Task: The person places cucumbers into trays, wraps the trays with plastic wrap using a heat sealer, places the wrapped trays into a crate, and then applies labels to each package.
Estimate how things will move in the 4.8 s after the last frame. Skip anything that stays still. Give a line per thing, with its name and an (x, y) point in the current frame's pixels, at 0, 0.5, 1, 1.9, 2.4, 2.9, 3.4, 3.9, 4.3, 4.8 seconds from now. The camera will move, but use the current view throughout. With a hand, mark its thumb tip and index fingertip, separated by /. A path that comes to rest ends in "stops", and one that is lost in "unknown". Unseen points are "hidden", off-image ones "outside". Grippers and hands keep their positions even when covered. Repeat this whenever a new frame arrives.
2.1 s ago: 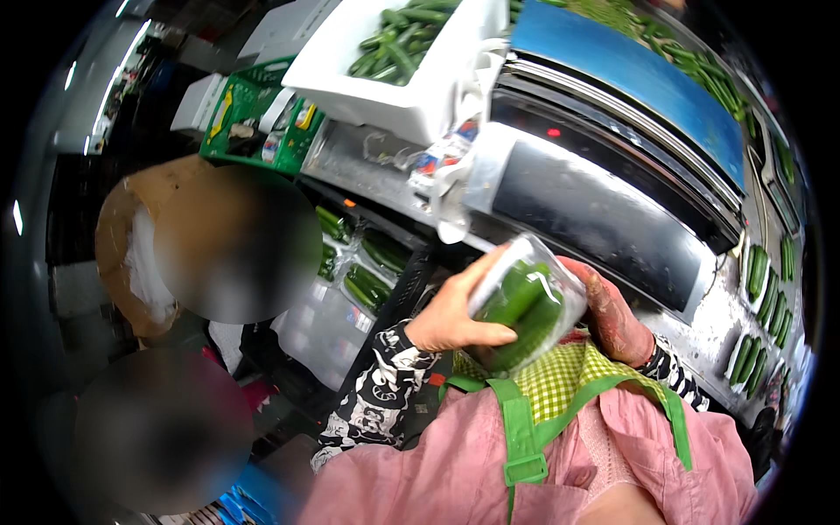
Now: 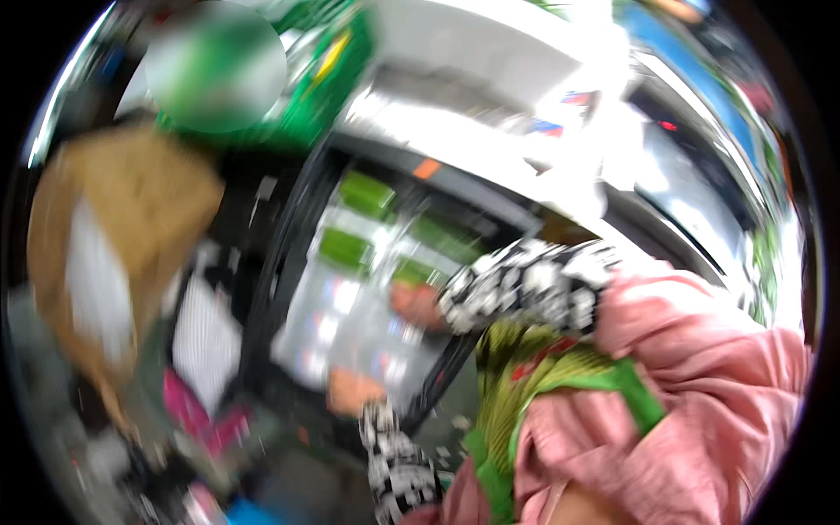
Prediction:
tray of cucumbers: hidden (759, 249) (759, 249) (745, 282) (756, 286) (764, 142) (718, 95) (735, 104) hidden hidden
clear plastic wrap film: hidden hidden hidden hidden hidden hidden hidden hidden (718, 134) (763, 132)
left hand: (355, 378)/(337, 375) (375, 302)/(343, 282) (792, 187)/(783, 171) (743, 264)/(737, 243) (748, 260)/(737, 244) (738, 86)/(709, 69) (675, 37)/(639, 29) (691, 60)/(686, 60) (649, 67)/(663, 63) (706, 44)/(704, 49)
right hand: (402, 321)/(398, 317) (682, 276)/(674, 247) (744, 289)/(745, 294) (725, 305)/(721, 307) (740, 312)/(740, 309) (753, 161)/(748, 148) (721, 104)/(718, 104) (719, 86)/(709, 81) (754, 190)/(753, 174) unknown

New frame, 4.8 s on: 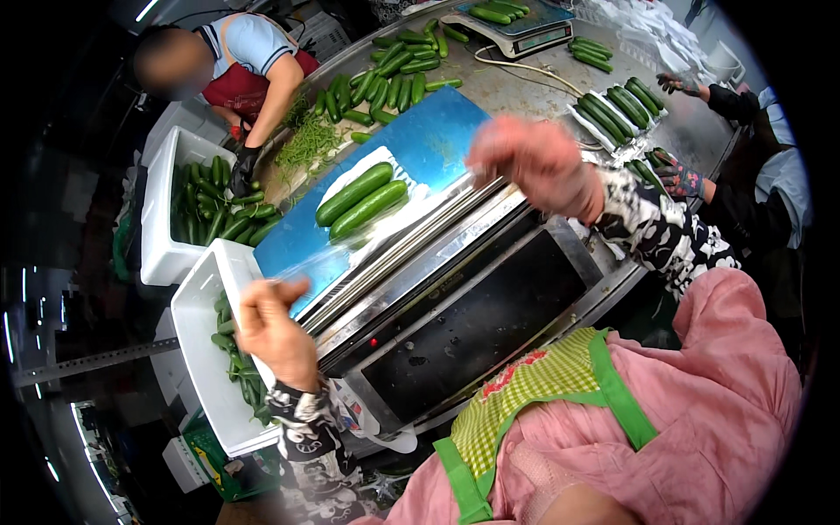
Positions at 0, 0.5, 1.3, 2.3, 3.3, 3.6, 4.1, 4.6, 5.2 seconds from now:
tray of cucumbers: (364, 203) (357, 214) (486, 246) (522, 423) outside outside (448, 523) (448, 521) (454, 517)
clear plastic wrap film: (383, 234) (350, 206) hidden hidden hidden hidden hidden hidden hidden
left hand: (267, 285)/(274, 283) (305, 222)/(306, 226) (394, 232)/(400, 223) (535, 420)/(510, 385) outside outside (442, 519)/outside (448, 524)/outside (453, 520)/outside
right hand: (494, 171)/(475, 167) (380, 168)/(384, 164) (529, 186)/(520, 160) (471, 378)/(433, 371) outside/(436, 516) outside/(421, 514) outside/(445, 505) (457, 521)/(450, 500) (463, 515)/(450, 500)

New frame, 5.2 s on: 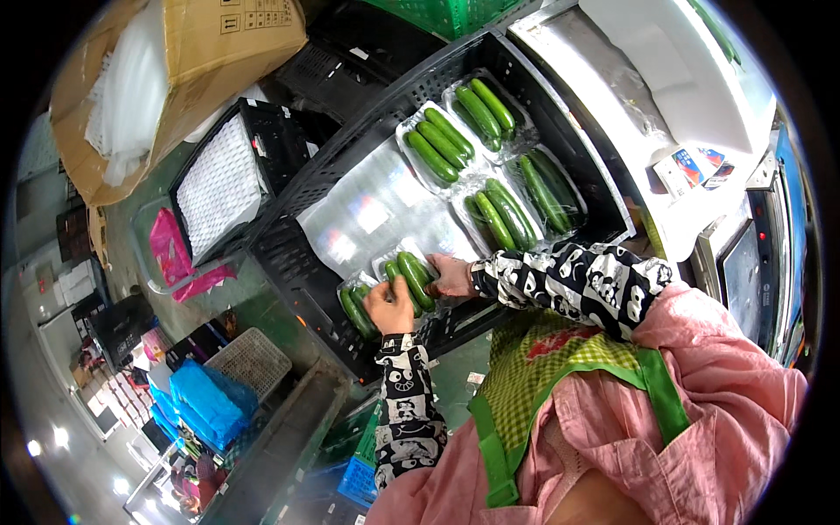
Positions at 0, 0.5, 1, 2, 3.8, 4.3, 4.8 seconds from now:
tray of cucumbers: (748, 405) (748, 405) (748, 405) (748, 405) (746, 395) (792, 243) (789, 235)
left hand: (401, 279)/(384, 286) (423, 271)/(375, 269) (438, 259)/(406, 235) (462, 178)/(430, 144) (763, 388)/(764, 359) unknown
right hand: (425, 294)/(427, 262) (422, 299)/(425, 260) (476, 251)/(481, 250) (651, 260)/(661, 231) (727, 412)/(738, 411) (804, 254)/(789, 245) unknown

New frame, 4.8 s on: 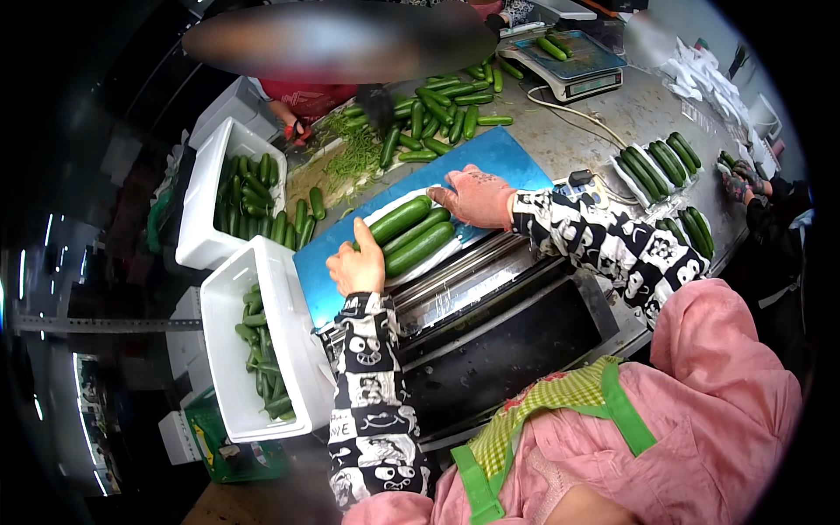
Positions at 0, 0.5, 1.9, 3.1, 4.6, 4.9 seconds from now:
green cucumber: (398, 219) (395, 225) (380, 202) (401, 210) (410, 208) (410, 208)
left hand: (357, 222)/(348, 245) (357, 228)/(359, 231) (366, 221)/(363, 213) (357, 222)/(373, 216) (419, 271)/(398, 209) (419, 269)/(401, 214)
right hand: (429, 192)/(449, 194) (408, 213)/(420, 205) (437, 213)/(431, 196) (433, 215)/(431, 204) (421, 246)/(439, 188) (446, 238)/(439, 185)

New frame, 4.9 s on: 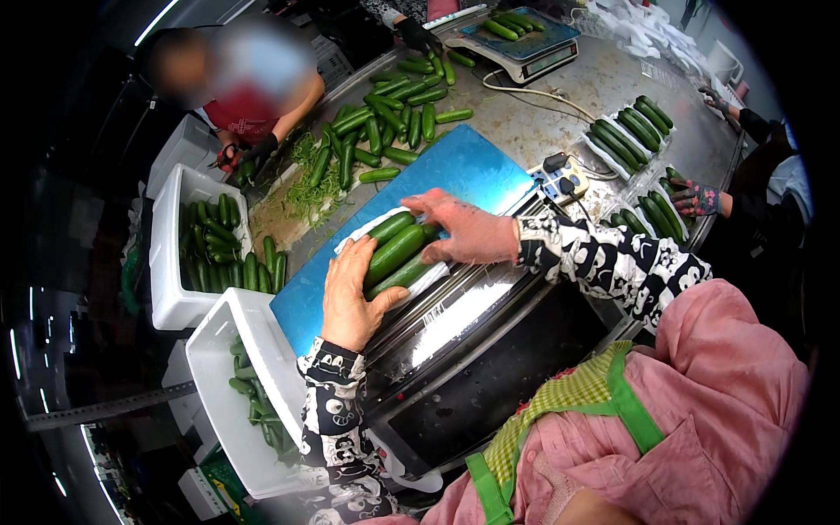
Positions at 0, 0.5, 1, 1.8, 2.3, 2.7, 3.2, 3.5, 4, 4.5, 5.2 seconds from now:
tray of cucumbers: (398, 253) (392, 258) (392, 258) (392, 258) (392, 258) (392, 258) (392, 258) (393, 257) (385, 280) (500, 349) (534, 437)
clear plastic wrap film: hidden (459, 295) (435, 324) (428, 337) (467, 288) (446, 313) (353, 209) (387, 248) (385, 278) hidden hidden
left hand: (404, 294)/(373, 240) (365, 325)/(344, 295) (387, 304)/(379, 292) (388, 309)/(379, 299) (363, 341)/(362, 330) (376, 368)/(375, 354) (268, 276)/(272, 265) (338, 257)/(340, 251) (325, 283)/(334, 274) (403, 352)/(410, 332) (515, 459)/(498, 428)
right hand: (426, 256)/(408, 199) (540, 224)/(523, 210) (449, 279)/(418, 272) (448, 295)/(445, 285) (552, 230)/(527, 223) (522, 256)/(507, 258) (429, 159)/(408, 143) (426, 212)/(427, 204) (413, 227)/(422, 229) (526, 255)/(521, 234) (521, 374)/(521, 373)

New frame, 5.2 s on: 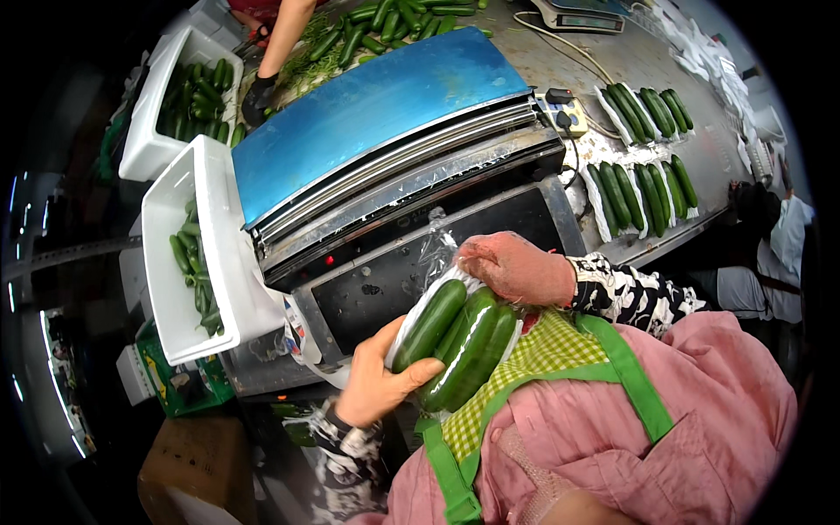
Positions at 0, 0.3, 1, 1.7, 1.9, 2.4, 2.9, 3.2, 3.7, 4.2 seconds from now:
tray of cucumbers: (457, 341) (488, 356) (413, 454) (350, 465) (355, 458) (358, 454) (362, 453) (365, 449) (361, 446) (360, 444)
left hand: (429, 360)/(420, 323) (494, 362)/(473, 312) (415, 441)/(385, 398) (342, 477)/(342, 462) (352, 461)/(354, 452) (366, 463)/(352, 459) (372, 460)/(354, 456) (371, 461)/(353, 455) (359, 435)/(346, 433) (359, 432)/(347, 432)
right hand: (458, 267)/(459, 270) (451, 253)/(439, 241) (410, 412)/(396, 396) (322, 459)/(329, 453) (354, 472)/(345, 441) (373, 460)/(353, 424) (378, 459)/(358, 426) (386, 455)/(359, 423) (375, 454)/(366, 431) (380, 450)/(368, 436)

